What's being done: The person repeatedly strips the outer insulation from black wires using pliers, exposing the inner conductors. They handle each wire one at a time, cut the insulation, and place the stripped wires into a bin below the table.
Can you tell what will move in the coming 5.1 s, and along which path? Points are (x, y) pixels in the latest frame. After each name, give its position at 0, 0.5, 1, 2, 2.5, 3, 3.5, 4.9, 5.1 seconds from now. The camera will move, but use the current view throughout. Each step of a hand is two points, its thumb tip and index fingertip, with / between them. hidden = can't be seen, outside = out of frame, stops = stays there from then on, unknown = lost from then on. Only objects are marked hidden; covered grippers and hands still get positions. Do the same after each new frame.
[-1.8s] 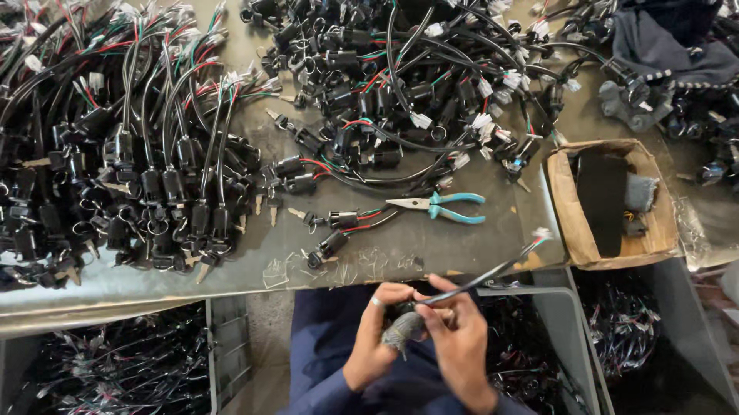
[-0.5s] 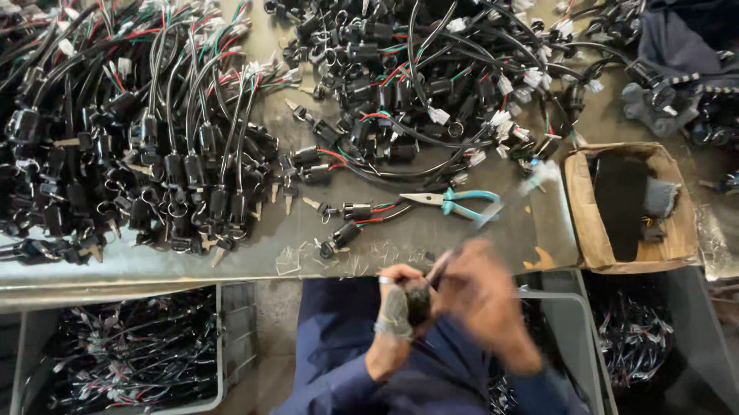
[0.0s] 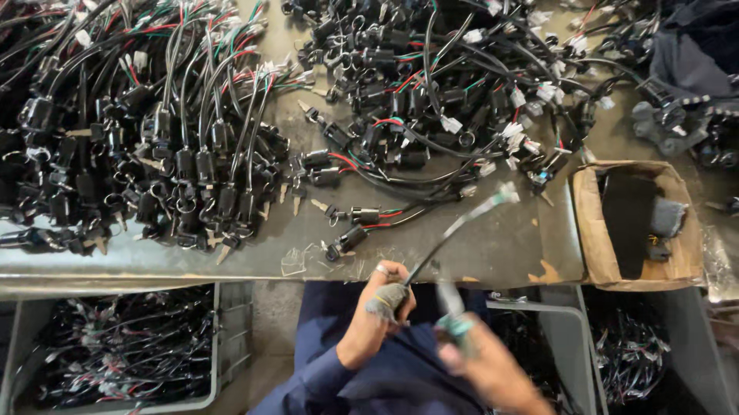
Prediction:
teal-handled needle-nose pliers: (455, 323) (448, 315) (440, 312) (434, 324) (429, 330) (425, 327) (441, 329) (439, 246) (478, 207)
black key switch with cable: (411, 278) (429, 303) (411, 286) (406, 285) (412, 292) (406, 287) (431, 307) hidden hidden
black key switch with cable: (373, 134) (373, 134) (373, 134) (373, 134) (373, 134) (373, 134) (373, 134) (380, 133) (391, 116)
left hand: (401, 283)/(405, 275) (412, 304)/(422, 297) (408, 314)/(405, 295) (389, 320)/(391, 290) (398, 321)/(398, 295) (387, 321)/(385, 280) (414, 339)/(432, 320) (363, 139)/(373, 123) (374, 133)/(371, 113)
right hand: (439, 347)/(439, 321) (452, 324)/(442, 297) (459, 334)/(446, 305) (433, 340)/(437, 325) (435, 339)/(427, 319) (425, 349)/(421, 324) (423, 331)/(411, 303) (459, 264)/(451, 235) (482, 238)/(483, 219)

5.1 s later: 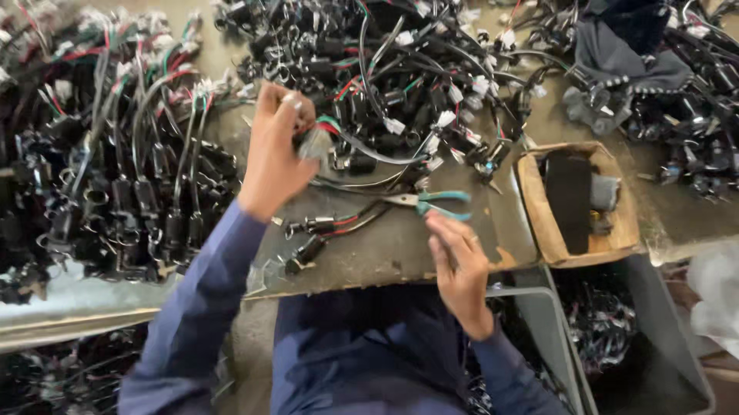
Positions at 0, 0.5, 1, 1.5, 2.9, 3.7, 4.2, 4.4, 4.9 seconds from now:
black key switch with cable: (321, 124) (410, 315) (423, 310) (419, 319) (403, 297) (411, 309) (409, 306) (410, 309) (417, 310)
left hand: (312, 142)/(305, 122) (399, 331)/(409, 309) (416, 331)/(414, 315) (408, 336)/(410, 313) (392, 326)/(395, 320) (389, 330)/(398, 309) (388, 322)/(389, 302) (385, 321)/(394, 306) (390, 325)/(400, 308)
right hand: (431, 232)/(430, 213) (494, 249)/(467, 246) (567, 201)/(534, 233) (522, 255)/(497, 269) (408, 303)/(395, 302) (399, 329)/(403, 307) (396, 313)/(403, 297) (399, 330)/(400, 312) (406, 323)/(410, 307)

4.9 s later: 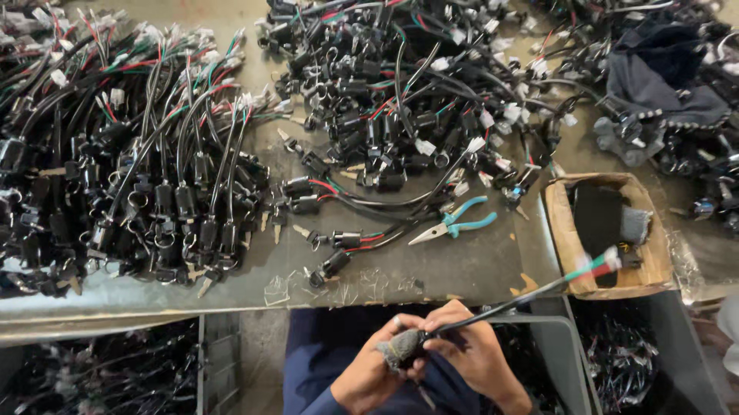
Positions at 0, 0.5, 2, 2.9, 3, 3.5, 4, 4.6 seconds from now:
teal-handled needle-nose pliers: (450, 226) (450, 226) (450, 226) (426, 335) (426, 337) (433, 332) (424, 337) (408, 347)
black key switch with cable: (441, 330) (437, 328) (412, 328) (402, 303) (409, 309) (409, 316) (388, 317) (373, 316)
left hand: (411, 345)/(421, 328) (413, 340)/(410, 316) (407, 330)/(414, 324) (383, 301)/(401, 305) (400, 318)/(405, 303) (402, 339)/(407, 316) (396, 342)/(390, 329) (368, 352)/(363, 322)
right hand: (429, 343)/(433, 327) (420, 334)/(423, 323) (419, 346)/(416, 334) (419, 377)/(416, 334) (426, 362)/(424, 319) (443, 354)/(431, 317) (449, 357)/(423, 321) (416, 353)/(412, 340)

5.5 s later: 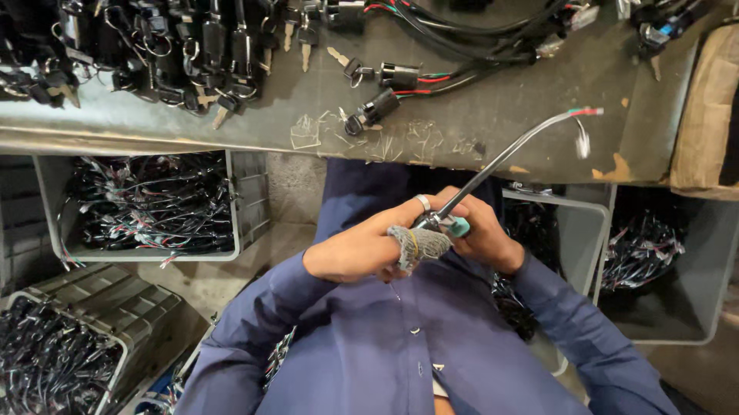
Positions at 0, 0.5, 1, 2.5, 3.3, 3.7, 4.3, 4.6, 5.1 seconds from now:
teal-handled needle-nose pliers: (457, 226) (455, 219) (500, 123) (550, 64) stops
black key switch with cable: (448, 207) (425, 181) outside stops
black key switch with cable: (348, 15) (348, 15) outside (496, 195) (476, 196) (485, 193) (485, 197) (457, 152) (450, 167)
left hand: (438, 247)/(457, 220) (409, 210)/(411, 170) outside (461, 211)/(469, 204) (430, 239)/(468, 188) (462, 214)/(472, 188) (469, 194)/(474, 183) (444, 164)/(450, 148) (441, 190)/(447, 169)
right hand: (435, 222)/(431, 207) (457, 238)/(447, 207) (511, 145)/(526, 96) (595, 188)/(547, 190) (462, 209)/(477, 162) (473, 204)/(490, 164) (471, 203)/(491, 159) (456, 208)/(456, 172) (443, 219)/(442, 182)

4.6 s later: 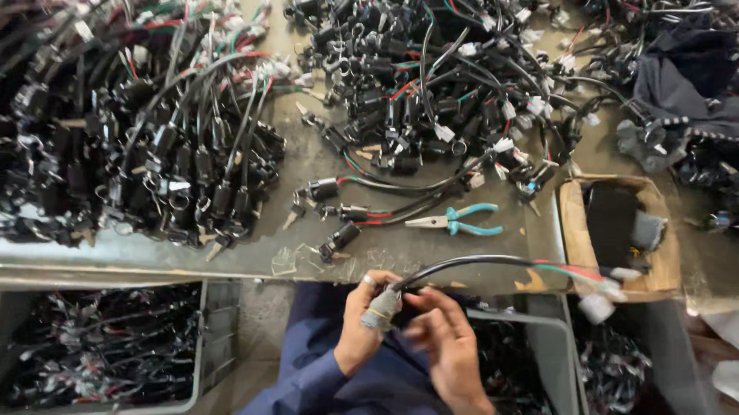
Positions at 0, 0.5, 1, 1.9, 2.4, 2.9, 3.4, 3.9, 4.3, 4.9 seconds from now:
teal-handled needle-nose pliers: (451, 221) (451, 221) (451, 221) (432, 338) (432, 329) (434, 327) (428, 328) (425, 357) (418, 343) (427, 348)
black key switch with cable: (406, 282) (406, 297) (430, 322) (400, 290) (415, 314) (400, 298) (401, 294) (397, 316) (396, 308) (420, 335)
left hand: (397, 291)/(400, 279) (401, 315)/(403, 297) (423, 319)/(428, 304) (380, 289)/(388, 294) (408, 333)/(410, 305) (399, 326)/(396, 315) (391, 325)/(388, 305) (386, 341)/(381, 306) (381, 336)/(381, 307) (413, 372)/(428, 336)
right hand: (412, 326)/(409, 298) (408, 343)/(403, 311) (425, 338)/(418, 320) (418, 365)/(417, 331) (434, 336)/(429, 310) (447, 346)/(433, 318) (436, 340)/(427, 320) (430, 360)/(428, 354) (420, 363)/(417, 341) (411, 348)/(402, 334)

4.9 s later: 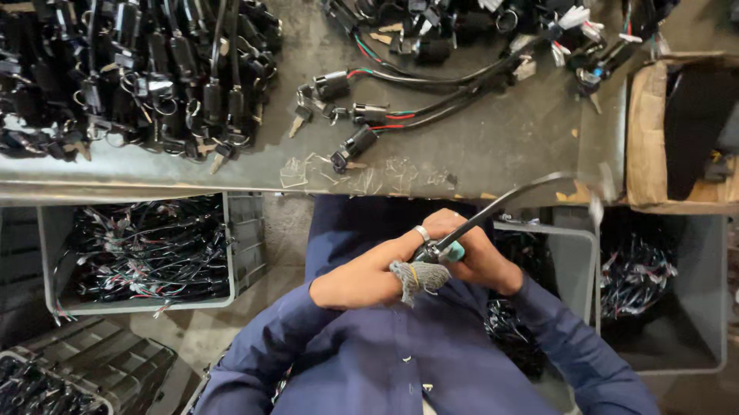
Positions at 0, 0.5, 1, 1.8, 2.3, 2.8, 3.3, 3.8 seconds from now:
teal-handled needle-nose pliers: (453, 250) (448, 236) (476, 134) (539, 105) stops
black key switch with cable: (448, 240) (423, 199) hidden hidden hidden hidden hidden hidden
black key switch with cable: (333, 85) (333, 85) (323, 63) (456, 243) (509, 255) (444, 226) (525, 252) (498, 240)
left hand: (438, 278)/(458, 240) (405, 242)/(407, 188) (295, 83)/(331, 16) (432, 245)/(448, 224) (459, 272)/(473, 255) (422, 234)/(427, 213) (482, 280)/(484, 255) (456, 262)/(460, 261)
right hand: (434, 250)/(425, 235) (435, 246)/(446, 231) (482, 175)/(491, 137) (624, 212)/(568, 213) (728, 189)/(630, 221) (602, 189)/(577, 208) (694, 207)/(626, 224) outside/(736, 181)

